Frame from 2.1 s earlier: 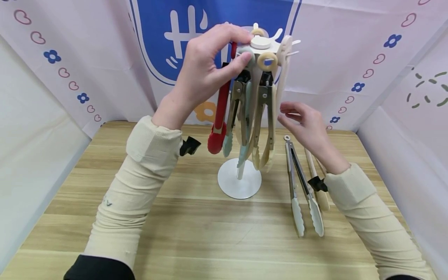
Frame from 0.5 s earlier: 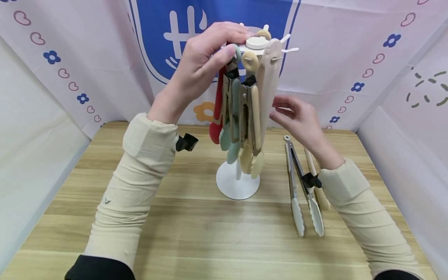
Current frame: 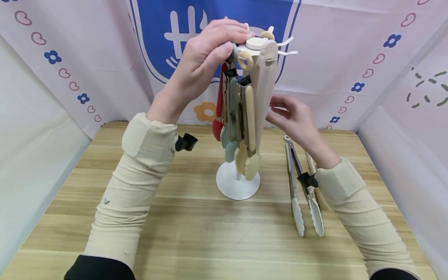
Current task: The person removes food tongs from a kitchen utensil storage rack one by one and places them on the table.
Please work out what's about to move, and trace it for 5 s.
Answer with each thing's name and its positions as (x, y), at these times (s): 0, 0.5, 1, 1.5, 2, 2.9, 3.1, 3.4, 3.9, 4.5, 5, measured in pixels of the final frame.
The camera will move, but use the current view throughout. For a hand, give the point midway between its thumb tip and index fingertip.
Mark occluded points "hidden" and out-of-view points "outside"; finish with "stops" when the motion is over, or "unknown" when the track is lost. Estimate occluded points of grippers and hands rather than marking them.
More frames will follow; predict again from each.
yellow silicone and steel tongs: (267, 37) (269, 38) (265, 92) (266, 93) (266, 94) (270, 88) (274, 85) (280, 84) (293, 89) (311, 103) (326, 110)
yellow silicone and steel tongs: (247, 117) (242, 117) (238, 118) stops
right hand: (261, 107) (257, 108) (255, 109) (255, 109) (251, 109) (257, 104) (260, 100) (268, 96) (282, 98) (302, 106) (318, 112)

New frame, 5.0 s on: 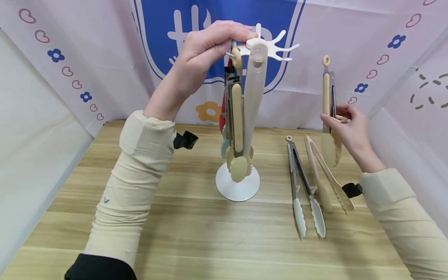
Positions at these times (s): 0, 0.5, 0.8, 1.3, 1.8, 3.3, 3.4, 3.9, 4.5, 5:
yellow silicone and steel tongs: (328, 111) (343, 117) (348, 122) (350, 132) (352, 145) (345, 168) (345, 168) (342, 172) stops
right hand: (320, 113) (334, 118) (339, 122) (344, 129) (344, 140) (335, 164) (335, 164) (331, 169) (332, 150) (319, 134)

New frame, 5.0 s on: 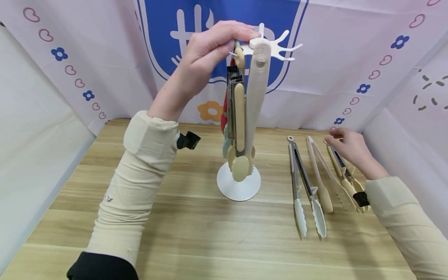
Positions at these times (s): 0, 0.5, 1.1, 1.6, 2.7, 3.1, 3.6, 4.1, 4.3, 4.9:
left hand: (236, 43) (235, 43) (236, 43) (235, 44) (236, 45) (236, 44) (237, 44) (233, 37) (222, 34) (209, 76)
right hand: (321, 134) (307, 122) (306, 95) (307, 75) (302, 40) (290, 43) (284, 50) (280, 51) stops

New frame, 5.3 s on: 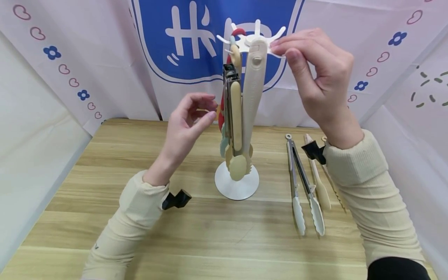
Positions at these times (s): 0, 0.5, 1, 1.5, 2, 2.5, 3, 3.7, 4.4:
yellow silicone and steel tongs: (235, 114) (235, 114) (235, 115) (236, 114) (235, 114) (235, 115) (230, 113) (226, 112) (219, 110)
left hand: (208, 105) (217, 128) (225, 135) (231, 137) (230, 138) (229, 138) (226, 135) (221, 135) (215, 133)
right hand: (274, 49) (275, 50) (275, 50) (275, 50) (272, 52) (270, 51) (265, 51) stops

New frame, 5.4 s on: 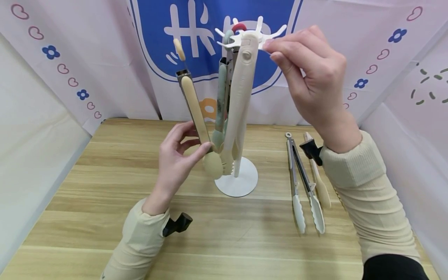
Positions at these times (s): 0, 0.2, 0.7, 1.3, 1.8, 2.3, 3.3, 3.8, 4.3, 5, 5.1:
yellow silicone and steel tongs: (196, 113) (196, 115) (189, 117) (186, 118) (186, 126) (185, 136) (182, 150) (181, 156) (182, 160) stops
left hand: (199, 135) (197, 136) (189, 135) (184, 133) (181, 136) (181, 140) (177, 152) (176, 157) (178, 162) (180, 164) (180, 164)

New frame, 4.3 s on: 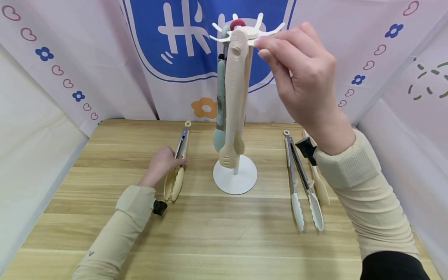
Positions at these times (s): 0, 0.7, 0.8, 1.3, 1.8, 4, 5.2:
left hand: (175, 162) (177, 165) (177, 165) (178, 165) (179, 160) (213, 114) (223, 115)
right hand: (253, 47) (253, 47) (253, 47) (253, 47) (251, 48) (242, 49) (244, 49)

